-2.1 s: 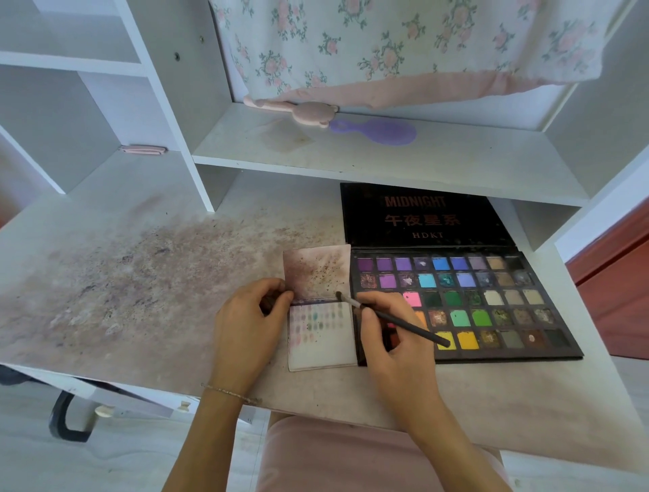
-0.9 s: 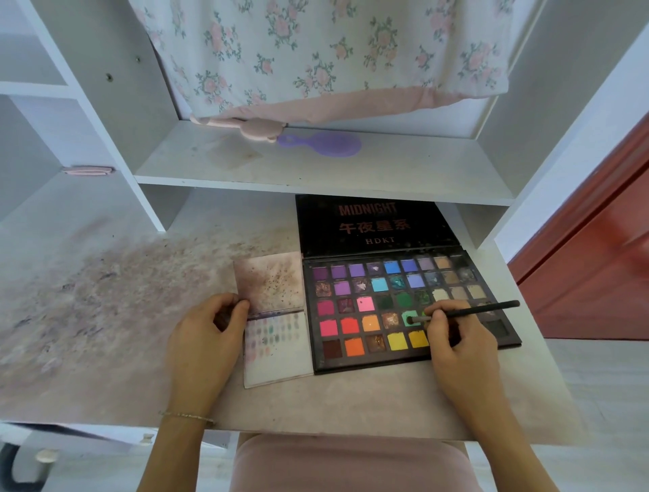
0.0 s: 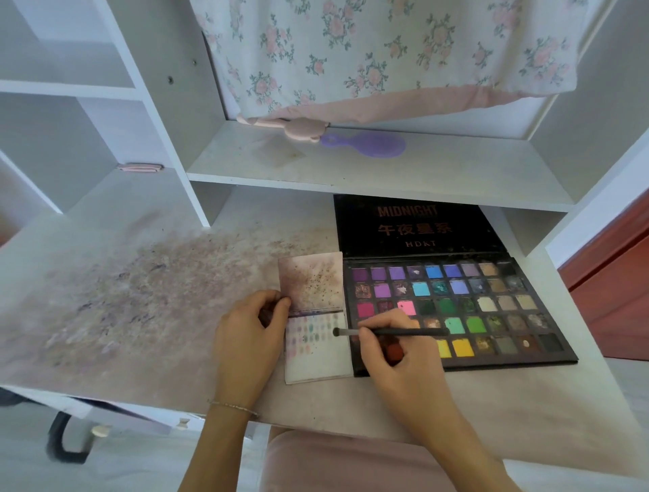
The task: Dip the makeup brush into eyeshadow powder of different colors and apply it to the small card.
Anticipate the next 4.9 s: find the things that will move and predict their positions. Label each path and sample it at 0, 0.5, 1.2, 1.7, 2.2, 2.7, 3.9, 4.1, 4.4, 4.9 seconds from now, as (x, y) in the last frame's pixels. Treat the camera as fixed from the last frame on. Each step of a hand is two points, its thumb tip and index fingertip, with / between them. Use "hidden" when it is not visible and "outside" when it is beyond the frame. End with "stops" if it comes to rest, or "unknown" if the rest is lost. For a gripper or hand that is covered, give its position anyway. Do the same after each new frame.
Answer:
black makeup brush: (390, 332) (361, 339) (360, 338) (360, 338) (397, 332) (505, 338) (543, 329) (542, 328) (455, 325) (371, 329)
right hand: (357, 330)/(355, 334) (331, 341)/(328, 341) (330, 341)/(328, 342) (330, 341)/(328, 342) (362, 328)/(352, 323) (462, 322)/(460, 318) (502, 322)/(497, 326) (500, 320)/(494, 323) (418, 323)/(415, 324) (346, 330)/(340, 330)

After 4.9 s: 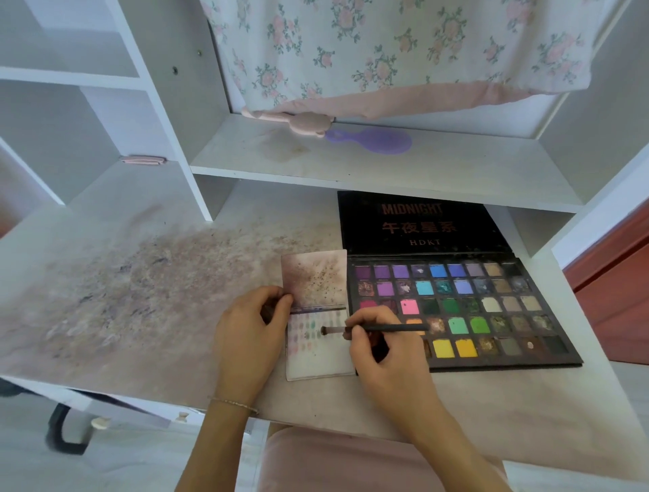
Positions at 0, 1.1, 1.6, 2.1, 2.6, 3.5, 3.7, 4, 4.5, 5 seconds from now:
black makeup brush: (374, 328) (369, 329) (398, 324) (508, 330) (571, 333) (547, 330) (480, 325) (394, 322) (376, 332) (375, 331)
right hand: (349, 328)/(343, 328) (343, 331)/(340, 338) (369, 319)/(359, 318) (471, 318)/(466, 310) (536, 323)/(524, 317) (504, 318)/(499, 318) (445, 319)/(433, 321) (363, 323)/(359, 325) (349, 336)/(343, 334) (349, 336)/(342, 336)

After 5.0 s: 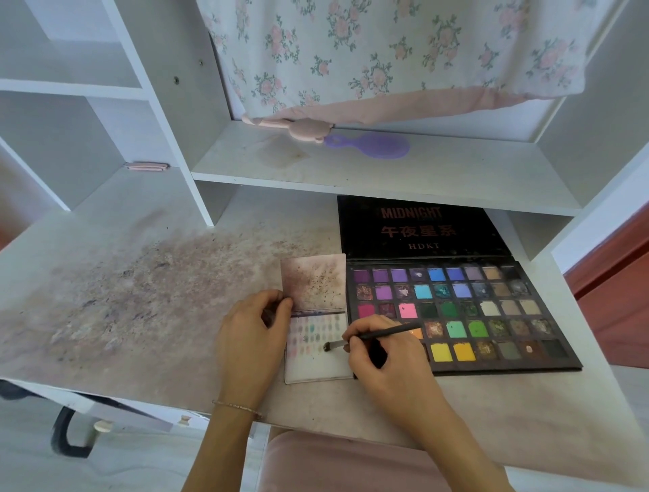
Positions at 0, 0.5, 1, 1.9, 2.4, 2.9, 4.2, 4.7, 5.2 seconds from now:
black makeup brush: (372, 335) (379, 333) (464, 336) (588, 342) (596, 345) (484, 337) (378, 336) (418, 332) (557, 341)
right hand: (347, 340)/(339, 340) (351, 337)/(345, 343) (429, 328)/(414, 322) (556, 331)/(547, 329) (558, 331)/(553, 333) (447, 331)/(445, 331) (356, 338)/(349, 337) (384, 330)/(376, 332) (518, 325)/(516, 323)

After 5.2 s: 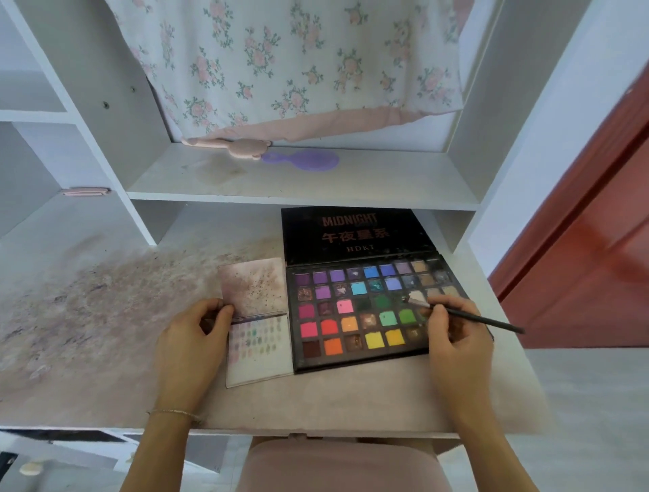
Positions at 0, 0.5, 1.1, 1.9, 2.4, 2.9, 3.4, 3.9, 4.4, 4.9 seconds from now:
black makeup brush: (461, 313) (512, 316) (512, 316) (328, 330) (323, 332) (323, 331) (380, 337) (362, 336) (361, 341) (342, 340)
right hand: (434, 306)/(427, 301) (491, 307)/(480, 302) (487, 309)/(479, 305) (303, 333)/(297, 337) (300, 335)/(293, 335) (300, 334)/(292, 336) (353, 338)/(340, 342) (337, 335)/(327, 345) (335, 340)/(325, 350) (314, 339)/(302, 342)

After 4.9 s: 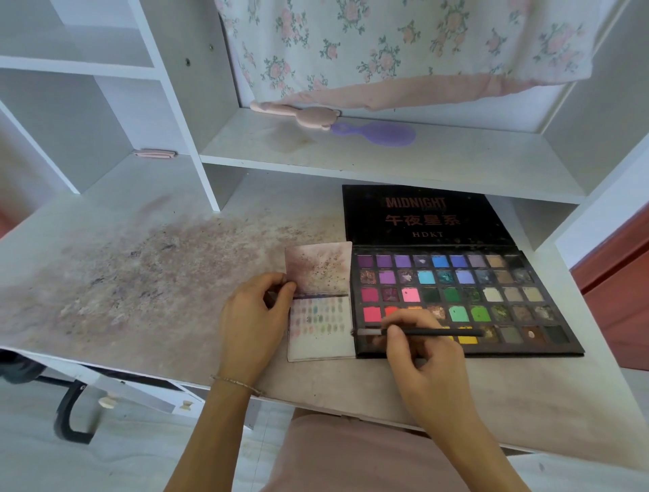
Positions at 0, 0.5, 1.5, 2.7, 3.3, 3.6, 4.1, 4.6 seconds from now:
black makeup brush: (418, 332) (342, 327) (340, 329) (469, 319) (455, 319) (450, 316) (353, 333) (348, 337)
right hand: (385, 326)/(375, 328) (317, 329)/(313, 335) (317, 334)/(310, 337) (434, 319)/(424, 322) (419, 319)/(417, 330) (419, 315)/(410, 318) (325, 333)/(319, 335) (324, 339)/(317, 341)

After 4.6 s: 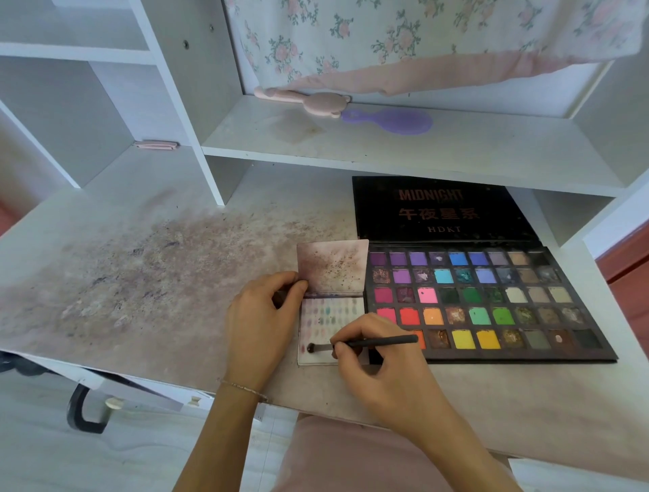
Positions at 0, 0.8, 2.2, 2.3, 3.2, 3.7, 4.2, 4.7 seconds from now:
black makeup brush: (362, 343) (363, 338) (527, 325) (519, 328) (497, 326) (383, 328) (371, 332) (371, 332)
right hand: (336, 345)/(330, 347) (336, 342)/(329, 345) (484, 317)/(472, 325) (481, 319)/(469, 330) (456, 322)/(449, 320) (357, 329)/(354, 332) (349, 333)/(343, 340) (349, 333)/(343, 342)

